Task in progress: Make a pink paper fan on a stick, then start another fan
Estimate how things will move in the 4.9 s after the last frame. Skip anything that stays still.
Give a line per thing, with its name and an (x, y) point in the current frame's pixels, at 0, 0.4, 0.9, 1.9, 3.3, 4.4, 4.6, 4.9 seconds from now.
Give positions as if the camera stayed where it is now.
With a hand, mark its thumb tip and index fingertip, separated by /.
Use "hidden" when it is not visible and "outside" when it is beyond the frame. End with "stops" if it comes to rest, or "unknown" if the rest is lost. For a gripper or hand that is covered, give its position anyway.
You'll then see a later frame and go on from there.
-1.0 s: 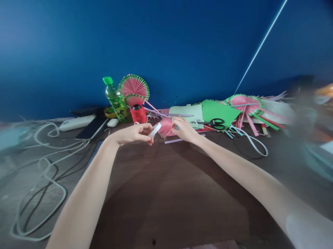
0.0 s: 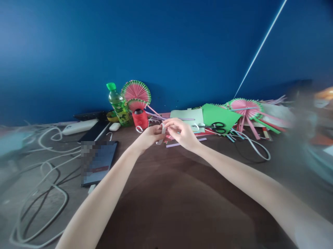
left hand: (170, 135)/(169, 131) (171, 134)/(169, 128) (169, 129)/(167, 130) (165, 130)/(163, 134) (165, 128)/(165, 129) (165, 128)/(166, 129) (166, 131)/(167, 130) (167, 131)/(166, 131)

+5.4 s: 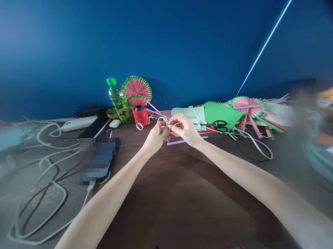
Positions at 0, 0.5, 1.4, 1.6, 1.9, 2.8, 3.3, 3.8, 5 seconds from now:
left hand: (169, 129)/(169, 129) (170, 130)/(169, 131) (166, 127)/(165, 130) (167, 128)/(166, 131) (167, 128)/(166, 131) (169, 128)/(169, 125) (171, 127)/(171, 122) unknown
right hand: (169, 126)/(170, 126) (169, 125)/(171, 127) (169, 127)/(171, 128) (170, 128)/(171, 129) (171, 127)/(172, 131) (170, 128)/(172, 131) (171, 124)/(176, 118) (169, 128)/(172, 124) (170, 125)/(173, 122)

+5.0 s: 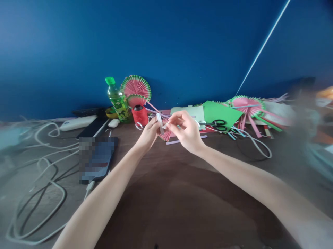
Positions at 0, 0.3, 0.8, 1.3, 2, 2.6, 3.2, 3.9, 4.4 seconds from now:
white double-sided tape roll: (160, 124) (165, 125) (170, 127) (156, 119) (145, 133) stops
small pink pleated paper fan: (166, 132) (166, 132) (166, 132) (166, 132) (167, 127) (168, 127) (175, 119) (173, 126) (171, 121)
strip of white tape: hidden (172, 118) (175, 120) (178, 115) (193, 136) (194, 140) (197, 136) (196, 138) (198, 135)
left hand: (163, 123)/(166, 121) (168, 127)/(172, 124) (168, 129)/(173, 127) (152, 118)/(157, 120) (171, 141)/(175, 137) (159, 137)/(164, 135) (166, 133)/(167, 126) (170, 129)/(170, 132) (168, 128)/(169, 124)
right hand: (169, 125)/(171, 122) (176, 114)/(180, 112) (176, 115)/(179, 110) (180, 109)/(181, 107) (177, 127)/(176, 128) (177, 132)/(177, 137) (174, 124)/(174, 127) (172, 128)/(171, 134) (174, 114)/(177, 128)

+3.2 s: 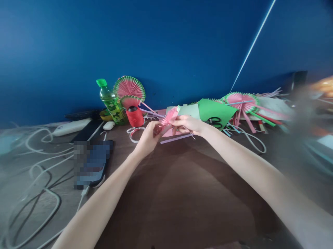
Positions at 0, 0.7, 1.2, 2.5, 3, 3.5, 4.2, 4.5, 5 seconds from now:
small pink pleated paper fan: (169, 119) (166, 127) (164, 121) (160, 126) (164, 129) stops
strip of white tape: (191, 135) (191, 137) (192, 134) (187, 136) (169, 127) (167, 129) stops
left hand: (161, 134)/(162, 127) (164, 129)/(165, 132) (163, 128)/(163, 125) (166, 135)/(157, 111) (169, 139)/(162, 114) (172, 140)/(165, 113) stops
right hand: (168, 124)/(168, 127) (166, 128)/(166, 135) (167, 114)/(171, 128) (165, 127)/(169, 129) (171, 132)/(165, 120) (166, 131)/(163, 122) (166, 129)/(162, 122) (165, 130)/(162, 123) (166, 132)/(162, 123)

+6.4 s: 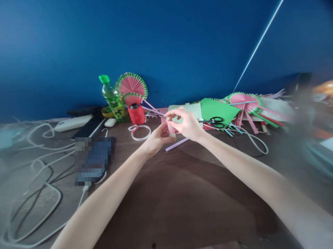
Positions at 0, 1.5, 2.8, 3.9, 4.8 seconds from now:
left hand: (177, 140)/(176, 122) (172, 134)/(172, 130) (172, 135)/(170, 132) (170, 133)/(166, 132) (170, 133)/(166, 132)
right hand: (171, 122)/(165, 118) (171, 122)/(170, 126) (172, 132)/(169, 130) (171, 133)/(172, 138) (171, 133)/(172, 136)

